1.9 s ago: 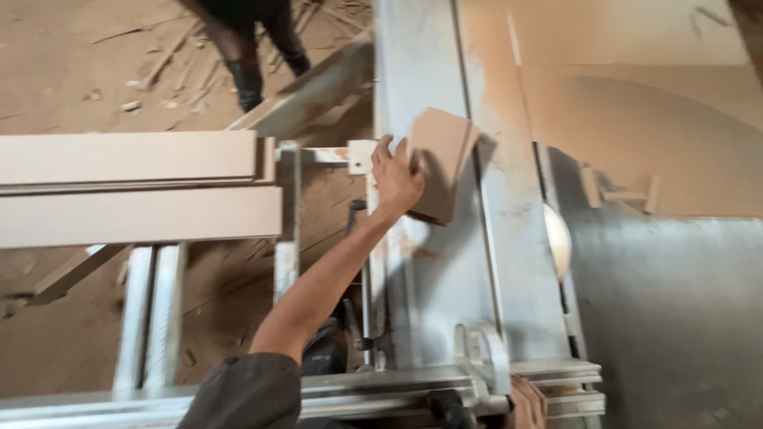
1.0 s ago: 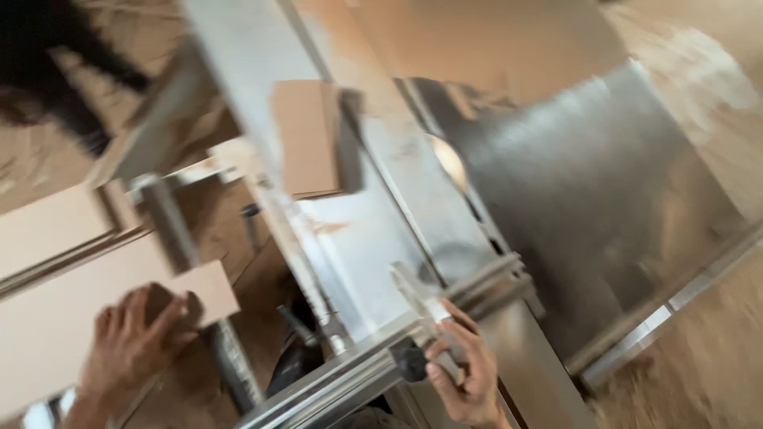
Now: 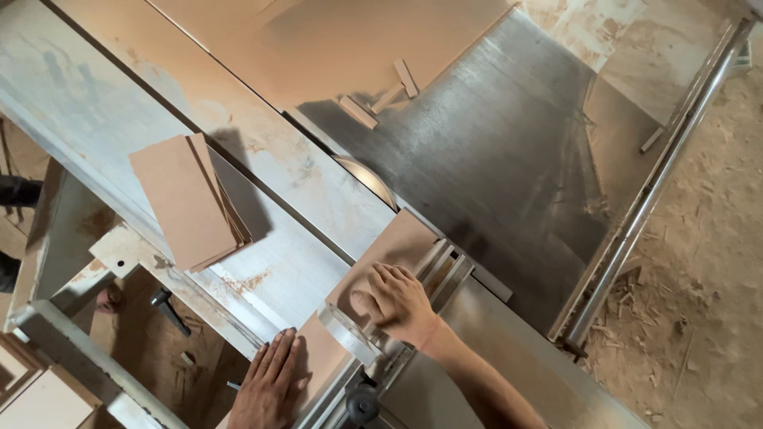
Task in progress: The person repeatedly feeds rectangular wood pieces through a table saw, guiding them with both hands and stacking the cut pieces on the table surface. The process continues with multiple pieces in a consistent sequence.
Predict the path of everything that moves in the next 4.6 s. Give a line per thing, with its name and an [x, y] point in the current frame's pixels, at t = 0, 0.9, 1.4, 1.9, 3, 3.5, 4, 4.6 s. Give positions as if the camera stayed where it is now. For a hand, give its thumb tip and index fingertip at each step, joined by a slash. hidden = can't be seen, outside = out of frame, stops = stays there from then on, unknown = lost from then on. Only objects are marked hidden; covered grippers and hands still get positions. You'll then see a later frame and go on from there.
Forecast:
long MDF strip: [334, 328] [321, 349] [208, 388] [531, 279] [483, 126] [480, 123] [494, 128] [544, 106]
sliding saw table with metal crosscut fence: [384, 346] [385, 334] [403, 364] [403, 364] [399, 334] [399, 334] [392, 330] [389, 343]
left hand: [304, 377]/[295, 338] [252, 400]/[233, 404] [137, 259]/[93, 225] [460, 374]/[438, 309] [364, 273]/[364, 253] [358, 279]/[357, 264] stops
right hand: [361, 296]/[370, 282] [370, 293]/[367, 287] [370, 353]/[370, 293] [495, 324]/[499, 295] [479, 157]/[497, 132] [475, 174]/[490, 140] [472, 169]/[488, 135] [518, 178]/[555, 169]

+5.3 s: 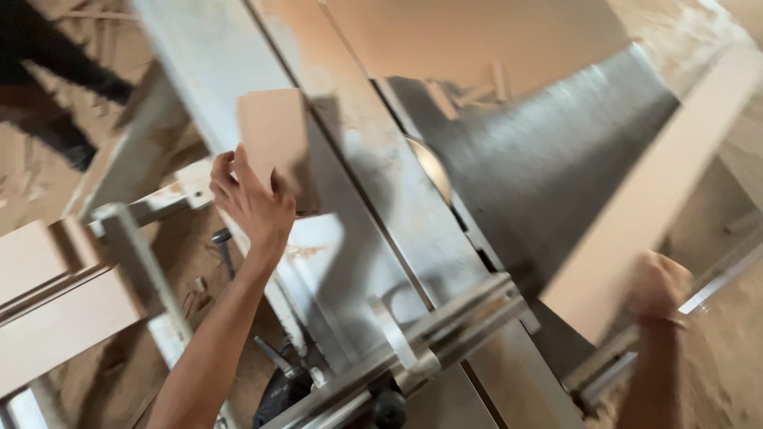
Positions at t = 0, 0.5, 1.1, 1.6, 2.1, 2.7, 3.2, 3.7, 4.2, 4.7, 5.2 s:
long MDF strip: [656, 191] [571, 197] [566, 198] [565, 197] [646, 194] [658, 227] [592, 223] [538, 223] [530, 218] [527, 216] [590, 197]
small MDF rectangle: hidden hidden hidden hidden [439, 278] [330, 163] [273, 151] stops
sliding saw table with metal crosscut fence: [411, 355] [411, 355] [429, 356] [427, 353] [422, 356] [408, 357] [408, 357] [408, 357] [418, 359] [415, 347] [412, 351]
left hand: [295, 175]/[280, 160] [419, 270]/[422, 253] [396, 286]/[399, 274] [403, 289]/[398, 279] [413, 280]/[404, 275] [311, 192]/[299, 172] [401, 233]/[398, 216] [416, 275]/[422, 258] [399, 286]/[410, 265] [401, 282]/[409, 266] [398, 279]/[401, 266]
right hand: [648, 257]/[635, 275] [624, 210]/[622, 217] [554, 215]/[584, 184] [550, 209]/[579, 177] [592, 218]/[621, 219] [660, 283]/[653, 285] [569, 272]/[562, 277] [582, 212]/[599, 201] [548, 224]/[573, 191] [542, 219]/[567, 186] [582, 237]/[596, 199]

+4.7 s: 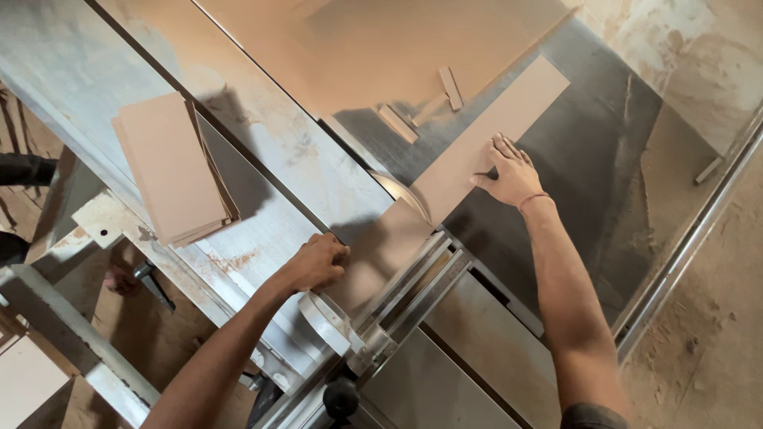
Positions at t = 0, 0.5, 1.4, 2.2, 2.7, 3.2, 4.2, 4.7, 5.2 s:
long MDF strip: [453, 181] [517, 150] [542, 186] [436, 204] [415, 209] [416, 213] [492, 180] [527, 239] [493, 197]
small MDF rectangle: hidden [374, 260] [172, 171] [160, 162] [160, 162] [160, 162] [160, 162] [160, 162] hidden
small MDF rectangle: hidden hidden hidden hidden hidden hidden [370, 255] [330, 209] [144, 166]
sliding saw table with metal crosscut fence: [370, 336] [369, 341] [365, 350] [365, 350] [365, 350] [373, 344] [368, 338] [354, 349] [354, 349]
left hand: [337, 273]/[346, 256] [336, 271]/[339, 257] [156, 198]/[142, 181] [362, 254]/[364, 226] [342, 266]/[338, 257] [335, 272]/[339, 258] [338, 263]/[337, 252] [295, 228]/[292, 203] [116, 185]/[77, 161]
right hand: [473, 181]/[491, 143] [517, 192]/[525, 151] [528, 211]/[547, 208] [510, 199]/[501, 211] [484, 168]/[497, 142] [481, 185]/[496, 158] [516, 191]/[542, 150] [526, 201]/[574, 192] [537, 172]/[537, 169]

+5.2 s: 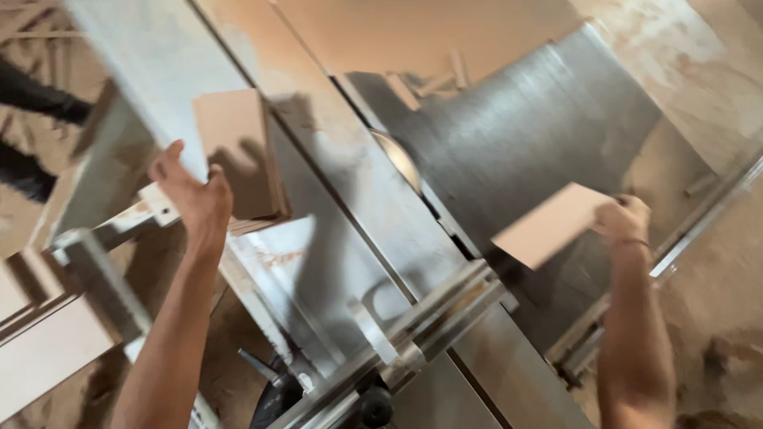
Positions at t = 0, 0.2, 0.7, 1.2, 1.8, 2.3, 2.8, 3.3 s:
long MDF strip: [552, 224] [521, 212] [443, 263] [443, 268] [441, 280] [437, 279] [328, 158] [321, 137]
sliding saw table with metal crosscut fence: [402, 352] [402, 352] [402, 352] [419, 353] [417, 347] [423, 350] [421, 357] [457, 348]
left hand: [218, 168]/[191, 142] [298, 198]/[295, 182] [417, 267]/[413, 247] [408, 278]/[408, 260] [404, 277]/[400, 270] [406, 275]/[405, 257] [308, 184]/[301, 167] [236, 199]/[206, 180]
right hand: [601, 206]/[601, 203] [570, 202]/[576, 191] [553, 247]/[552, 241] [467, 336]/[464, 328] [422, 328]/[434, 321] [431, 328]/[435, 318] [437, 335]/[436, 326] [511, 320]/[488, 297]

